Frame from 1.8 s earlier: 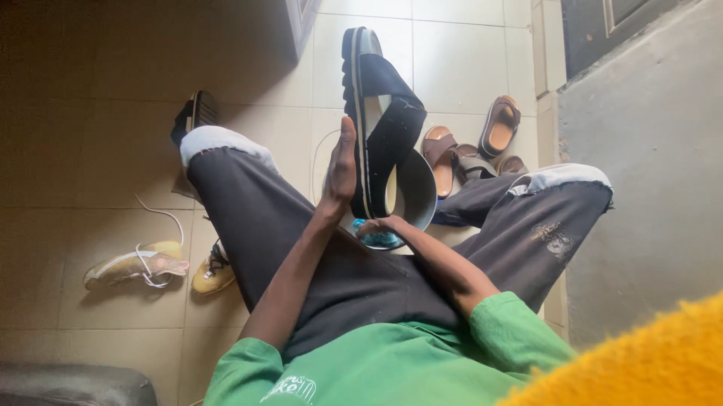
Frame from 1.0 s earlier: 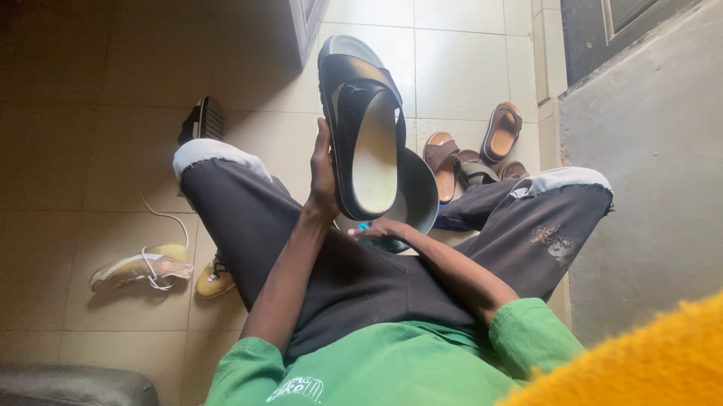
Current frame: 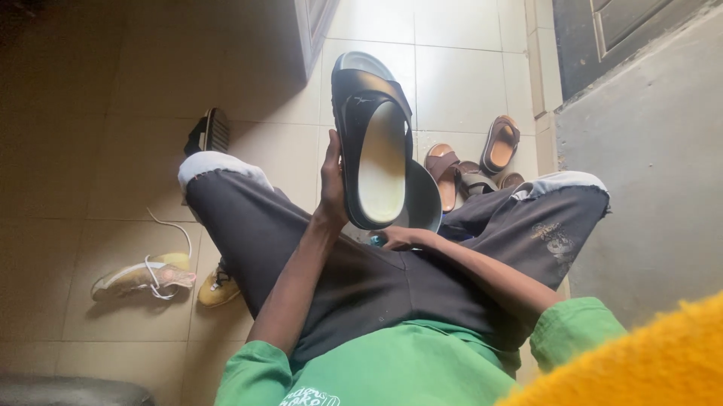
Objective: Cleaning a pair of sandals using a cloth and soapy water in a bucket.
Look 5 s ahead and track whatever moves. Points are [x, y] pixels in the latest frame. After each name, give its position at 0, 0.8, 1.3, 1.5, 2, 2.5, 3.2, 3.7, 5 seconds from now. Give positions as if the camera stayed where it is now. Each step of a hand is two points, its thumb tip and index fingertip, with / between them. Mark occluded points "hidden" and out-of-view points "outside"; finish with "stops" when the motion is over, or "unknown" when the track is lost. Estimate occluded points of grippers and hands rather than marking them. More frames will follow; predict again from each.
teal cloth: [377, 240] [409, 202] [411, 195] [406, 203] hidden hidden hidden [406, 202] [407, 189]
left hand: [334, 135]/[384, 135] [325, 133]/[372, 133] [332, 133]/[377, 129] [331, 134]/[374, 131] [339, 140]/[379, 147] [336, 142]/[377, 144] [336, 142]/[382, 141] [330, 141]/[372, 141] [325, 140]/[369, 139]
right hand: [380, 251]/[369, 236] [399, 197]/[390, 189] [400, 202]/[396, 181] [390, 213]/[392, 191] [392, 201]/[394, 197] [390, 197]/[392, 183] [385, 189]/[384, 188] [388, 184]/[386, 175] [417, 152]/[404, 170]

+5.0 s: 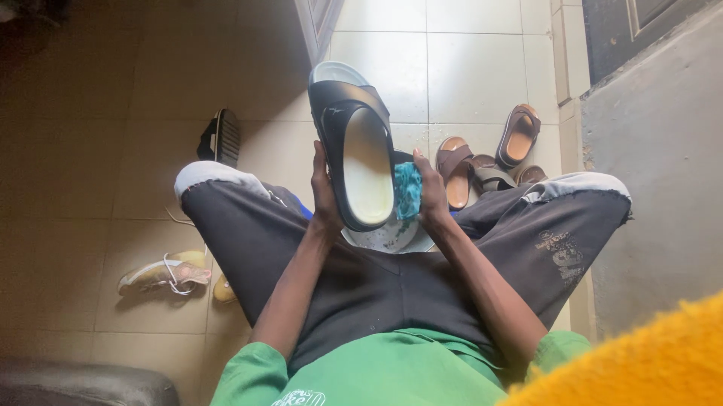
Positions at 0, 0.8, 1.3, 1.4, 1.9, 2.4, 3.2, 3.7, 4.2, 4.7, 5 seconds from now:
black cross-strap sandal with cream insole: [354, 145] [320, 136] [320, 135] [321, 133] [321, 132] [321, 129] [322, 128] [312, 130] [349, 135] [341, 118] [335, 120]
teal cloth: [407, 189] [399, 166] [416, 172] [412, 173] [408, 176] [409, 179] [400, 189] [394, 164] [374, 171] [355, 178] [391, 194]
left hand: [317, 144]/[363, 141] [285, 140]/[331, 132] [283, 141]/[327, 133] [287, 139]/[328, 139] [285, 138]/[328, 135] [286, 137]/[327, 132] [284, 135]/[329, 130] [278, 129]/[319, 121] [336, 147]/[362, 149] [314, 125]/[352, 125] [306, 130]/[345, 132]
right hand: [416, 152]/[403, 170] [414, 157]/[405, 136] [420, 160]/[409, 136] [421, 159]/[406, 144] [404, 172]/[395, 152] [407, 157]/[400, 153] [405, 158]/[404, 172] [409, 151]/[407, 146] [369, 157]/[376, 145] [358, 186]/[359, 168] [388, 177]/[382, 172]

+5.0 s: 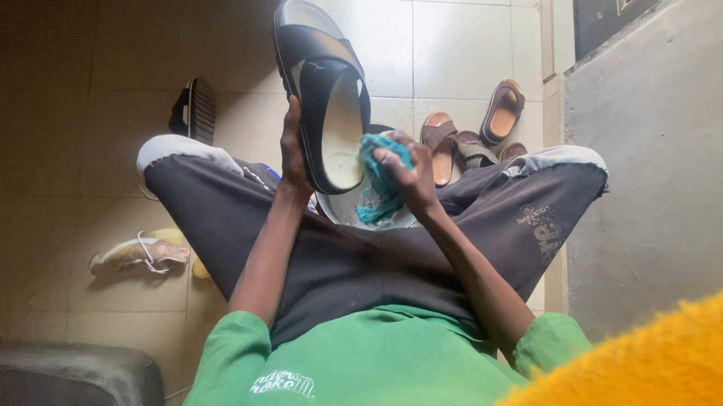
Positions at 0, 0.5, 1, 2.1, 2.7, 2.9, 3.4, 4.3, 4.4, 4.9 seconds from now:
black cross-strap sandal with cream insole: [325, 95] [301, 94] [341, 98] [336, 91] [310, 81] [315, 82] [329, 91] [297, 84] [296, 84] [309, 87]
teal cloth: [382, 175] [391, 153] [377, 142] [369, 145] [399, 152] [390, 151] [371, 142] [398, 147] [399, 146] [387, 147]
left hand: [294, 104]/[335, 108] [271, 100]/[311, 88] [324, 103]/[358, 110] [309, 94]/[345, 83] [273, 86]/[311, 89] [277, 84]/[314, 96] [301, 96]/[339, 85] [272, 96]/[286, 73] [284, 101]/[295, 81] [268, 92]/[304, 82]
right hand: [380, 156]/[373, 151] [398, 139]/[390, 122] [372, 146]/[373, 140] [357, 149]/[366, 143] [387, 149]/[386, 144] [379, 150]/[382, 134] [369, 154]/[371, 140] [384, 140]/[386, 135] [386, 138]/[387, 133] [379, 153]/[378, 132]

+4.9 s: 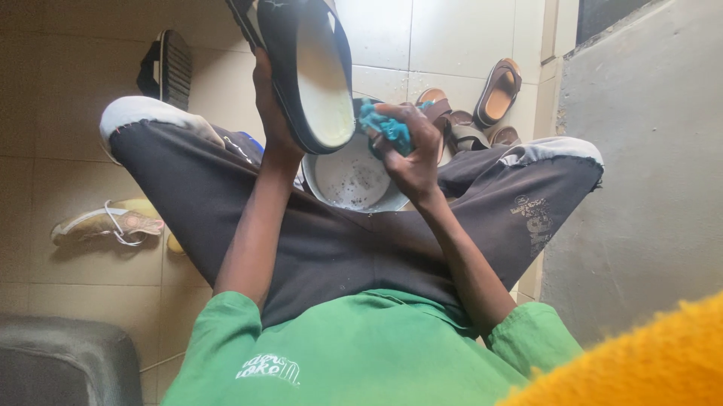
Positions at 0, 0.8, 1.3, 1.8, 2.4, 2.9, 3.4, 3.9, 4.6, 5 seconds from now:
black cross-strap sandal with cream insole: [303, 56] [350, 63] [315, 53] [338, 62] [333, 61] [324, 61] [323, 64] [347, 81] [328, 73] [327, 75]
teal cloth: [385, 127] [359, 124] [376, 137] [360, 147] [356, 156] [396, 142] [416, 138] [363, 143] [386, 153] [388, 152]
left hand: [257, 59]/[298, 51] [316, 58]/[359, 62] [273, 48]/[326, 43] [302, 64]/[349, 61] [301, 56]/[350, 61] [286, 59]/[335, 51] [285, 62]/[334, 52] [311, 71]/[356, 71] [295, 59]/[342, 60] [292, 69]/[335, 65]
right hand: [376, 134]/[376, 111] [357, 142]/[355, 116] [368, 145]/[367, 127] [358, 151]/[354, 131] [358, 160]/[355, 142] [393, 135]/[385, 120] [442, 109]/[421, 103] [366, 152]/[358, 133] [398, 128]/[379, 114] [413, 125]/[381, 108]

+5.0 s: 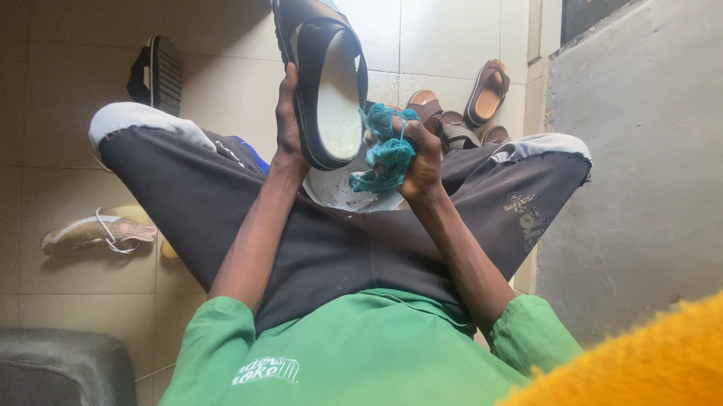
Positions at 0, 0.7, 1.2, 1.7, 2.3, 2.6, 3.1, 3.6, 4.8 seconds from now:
black cross-strap sandal with cream insole: [323, 73] [322, 73] [337, 82] [327, 73] [304, 67] [329, 74] [324, 77] [314, 80] [337, 92]
teal cloth: [385, 150] [383, 134] [362, 151] [352, 154] [349, 162] [360, 134] [360, 142] [407, 121] [343, 146]
left hand: [288, 68]/[331, 63] [290, 71]/[336, 69] [301, 80]/[347, 83] [299, 79]/[341, 81] [270, 65]/[314, 59] [295, 75]/[338, 72] [293, 77]/[334, 73] [278, 76]/[323, 69] [310, 96]/[348, 98]
right hand: [410, 122]/[378, 106] [376, 136]/[370, 115] [357, 156]/[352, 129] [346, 164]/[341, 139] [348, 167]/[340, 145] [359, 140]/[353, 115] [359, 147]/[355, 127] [431, 98]/[412, 85] [343, 157]/[347, 129]

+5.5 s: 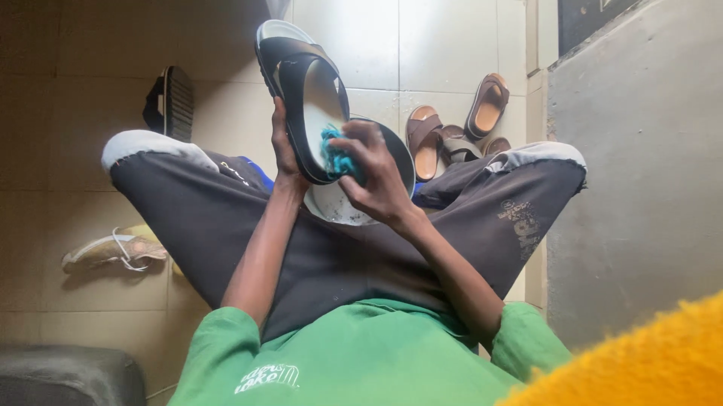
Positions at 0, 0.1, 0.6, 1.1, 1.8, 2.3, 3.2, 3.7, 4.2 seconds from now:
black cross-strap sandal with cream insole: [303, 101] [303, 102] [301, 89] [322, 94] [264, 77] [267, 80] [293, 86] [310, 89] [356, 95]
teal cloth: [337, 152] [351, 149] [398, 137] [356, 126] [362, 155] [378, 139] [380, 140] [381, 128] [371, 154]
left hand: [273, 102]/[314, 91] [272, 100]/[310, 87] [275, 100]/[316, 89] [296, 99]/[336, 95] [238, 94]/[273, 85] [231, 93]/[266, 80] [266, 92]/[306, 90] [280, 94]/[322, 84] [330, 122]/[343, 133]
right hand: [345, 180]/[334, 142] [349, 171]/[350, 132] [424, 111]/[410, 110] [363, 142]/[363, 109] [361, 156]/[363, 137] [378, 143]/[379, 129] [397, 132]/[388, 134] [403, 132]/[383, 120] [329, 135]/[346, 117]

